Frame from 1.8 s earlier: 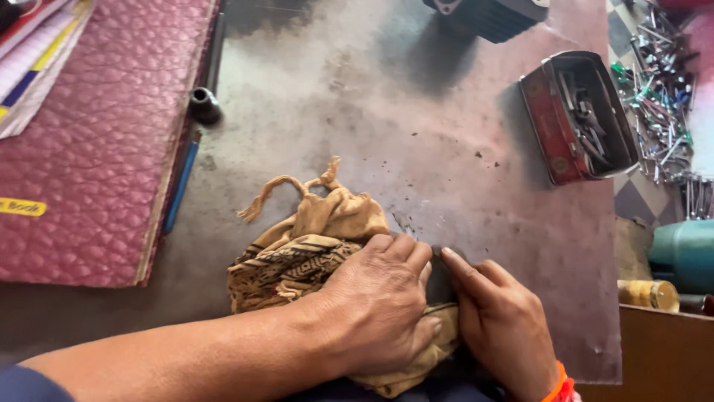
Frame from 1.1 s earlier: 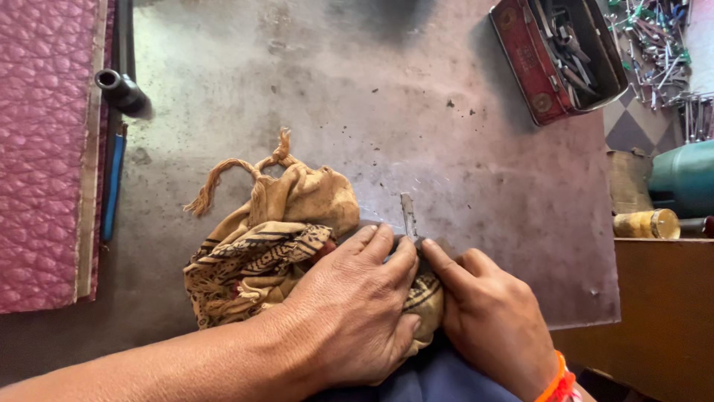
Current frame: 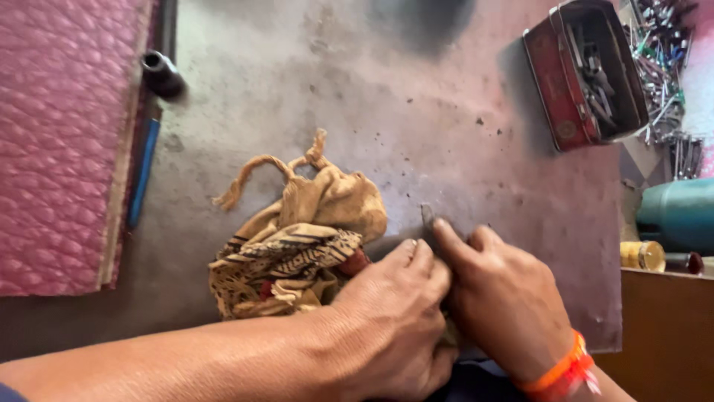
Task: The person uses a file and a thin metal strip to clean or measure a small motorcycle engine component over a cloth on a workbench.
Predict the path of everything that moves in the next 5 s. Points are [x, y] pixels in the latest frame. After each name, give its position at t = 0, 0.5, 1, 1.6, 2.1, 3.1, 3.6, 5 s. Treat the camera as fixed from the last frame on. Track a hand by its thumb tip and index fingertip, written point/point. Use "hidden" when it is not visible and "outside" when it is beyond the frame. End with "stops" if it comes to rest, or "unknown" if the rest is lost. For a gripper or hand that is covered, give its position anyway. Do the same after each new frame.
left hand: [450, 359]/[413, 316] [449, 365]/[413, 300] [455, 368]/[412, 304] [442, 368]/[400, 314] [437, 367]/[416, 318] [442, 369]/[403, 311] [442, 371]/[405, 327] [435, 371]/[395, 317]
right hand: [455, 275]/[434, 223] [448, 274]/[425, 216] [454, 258]/[428, 207] [450, 252]/[424, 204] [448, 266]/[419, 209] [453, 270]/[422, 217] [454, 261]/[435, 209] [450, 265]/[422, 215]

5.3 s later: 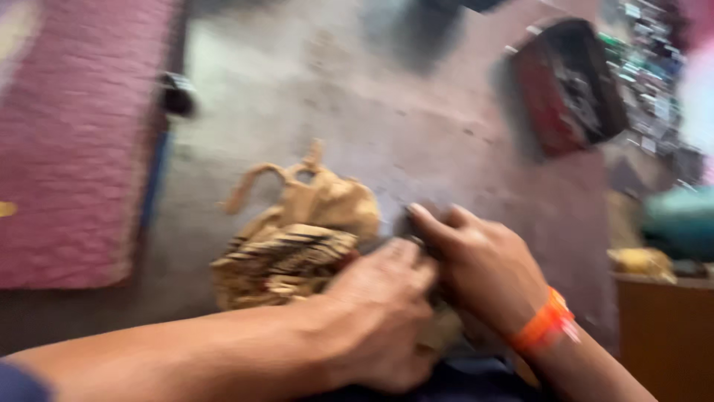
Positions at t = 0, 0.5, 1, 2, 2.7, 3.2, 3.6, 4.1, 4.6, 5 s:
tan patterned cloth: [308, 252] [300, 256] [324, 286] [347, 300] [336, 289] stops
long dark hacksaw blade: hidden hidden [482, 239] [555, 225] [493, 181] [497, 181] [489, 195] [494, 189] [491, 192] [494, 183]
small thin silver metal strip: hidden hidden [425, 238] [425, 253] [415, 241] [417, 236] [418, 232] [419, 227] [420, 228] hidden
left hand: [429, 360]/[401, 309] [425, 368]/[396, 314] [440, 290]/[412, 280] [427, 265]/[411, 253] [386, 274]/[390, 273] [391, 271]/[387, 270] [394, 266]/[392, 261] stops
right hand: [440, 264]/[415, 213] [444, 267]/[425, 217] [482, 261]/[482, 228] [491, 231]/[481, 224] [440, 213]/[439, 209] [438, 216]/[438, 209] [434, 224]/[437, 216] [432, 223]/[433, 219] [428, 236]/[425, 231] [436, 215]/[437, 211]

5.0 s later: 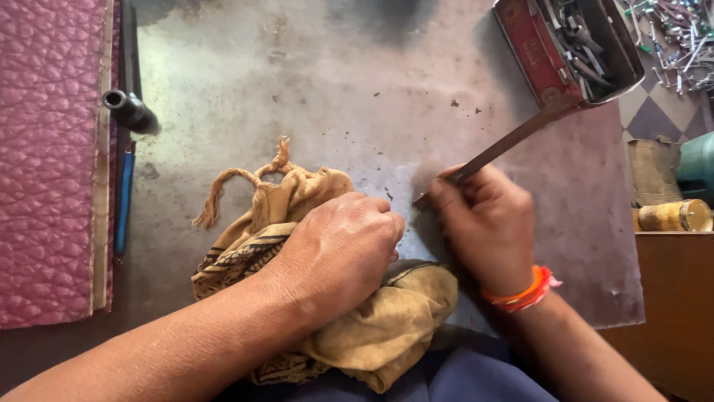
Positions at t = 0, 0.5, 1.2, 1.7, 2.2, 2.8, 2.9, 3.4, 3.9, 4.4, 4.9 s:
long dark hacksaw blade: [494, 152] [492, 159] [499, 153] [489, 168] [495, 163] [508, 151] [484, 163] [494, 159] [507, 151] [513, 136] [514, 155]
right hand: [433, 193]/[434, 188] [425, 211]/[429, 206] [430, 201]/[433, 197] [429, 206]/[431, 198] [436, 201]/[439, 196] [445, 182]/[446, 180] [434, 192]/[435, 189] [445, 190]/[445, 185] [445, 189]/[447, 186] [453, 166]/[456, 167] [456, 182]/[457, 181]

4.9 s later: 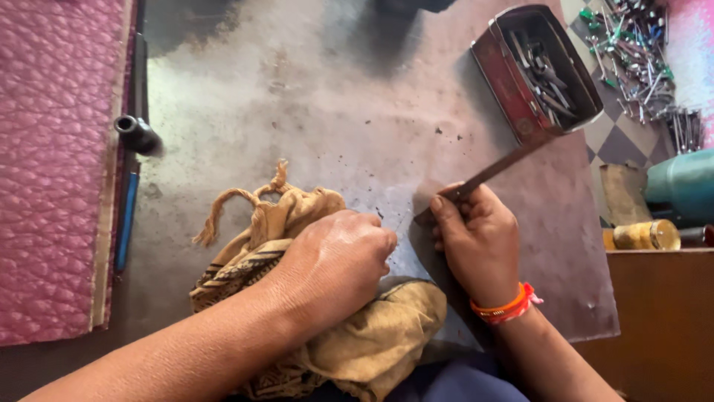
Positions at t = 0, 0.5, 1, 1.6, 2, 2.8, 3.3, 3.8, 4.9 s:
tan patterned cloth: [319, 298] [319, 296] [319, 296] [331, 298] [331, 292] [339, 322] [340, 323] [324, 303] [270, 200]
long dark hacksaw blade: [486, 174] [451, 196] [446, 197] [546, 183] [554, 202] [561, 222] [434, 237] [478, 225] hidden
small thin silver metal strip: hidden [399, 224] [404, 228] [409, 233] [410, 232] [411, 253] [397, 253] [428, 240] hidden
left hand: [380, 268]/[376, 261] [379, 263]/[376, 257] [376, 261]/[375, 256] [373, 262]/[371, 249] [380, 245]/[363, 237] [414, 206]/[371, 224] [370, 224]/[346, 227] [402, 268]/[368, 272] [395, 246]/[388, 242]
right hand: [436, 200]/[437, 199] [406, 231]/[405, 225] [406, 228]/[405, 224] [488, 211]/[484, 204] [491, 223]/[485, 216] [510, 224]/[504, 213] [425, 247]/[420, 224] [463, 241]/[457, 249] [504, 219]/[489, 197]

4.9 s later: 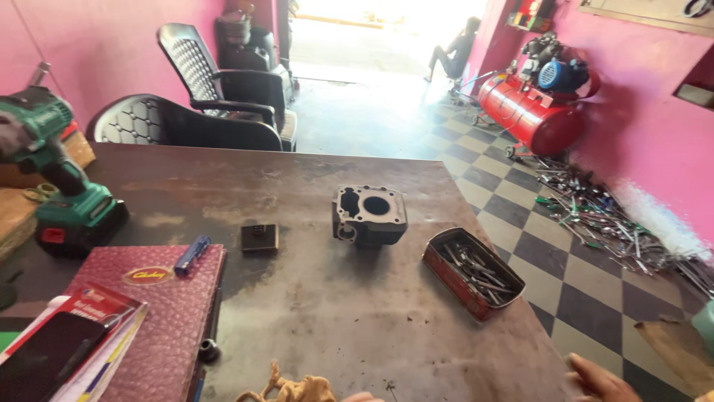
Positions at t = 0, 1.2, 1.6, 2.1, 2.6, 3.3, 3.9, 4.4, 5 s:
tan patterned cloth: [292, 389] outside stops
right hand: [456, 373]/[444, 358] [407, 394]/[391, 367] [401, 391]/[383, 366] stops

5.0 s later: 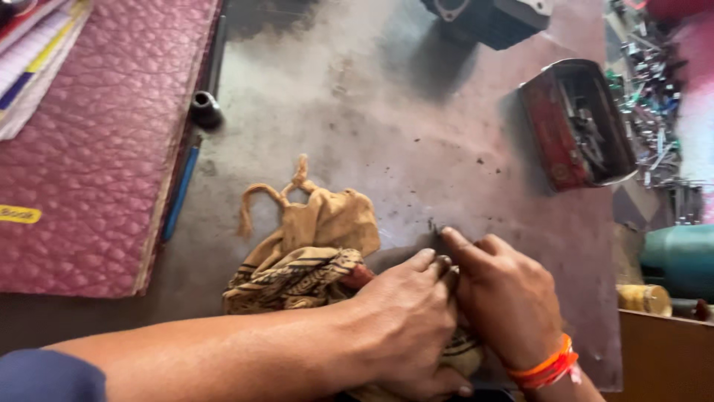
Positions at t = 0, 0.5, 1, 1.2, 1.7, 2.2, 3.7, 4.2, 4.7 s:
tan patterned cloth: [322, 270] [310, 271] [319, 273] [320, 274] [321, 276] [328, 280] [395, 347] stops
long dark hacksaw blade: hidden hidden hidden [455, 238] [477, 217] [497, 197] [501, 263] [534, 258] [521, 262]
small thin silver metal strip: hidden hidden hidden hidden hidden hidden [469, 273] [485, 244] [481, 248]
left hand: [452, 388]/[422, 300] [455, 389]/[434, 280] [457, 390]/[438, 284] [455, 392]/[433, 293] [458, 394]/[443, 285] [460, 392]/[456, 280] [474, 264]/[450, 271] [451, 187]/[413, 225] [472, 250]/[465, 250]
right hand: [456, 264]/[444, 228] [450, 257]/[435, 219] [466, 246]/[470, 218] [442, 237]/[449, 230] [445, 209]/[450, 205] [478, 206]/[471, 207] [477, 283]/[469, 292] [503, 270]/[495, 277] [488, 272]/[479, 278]

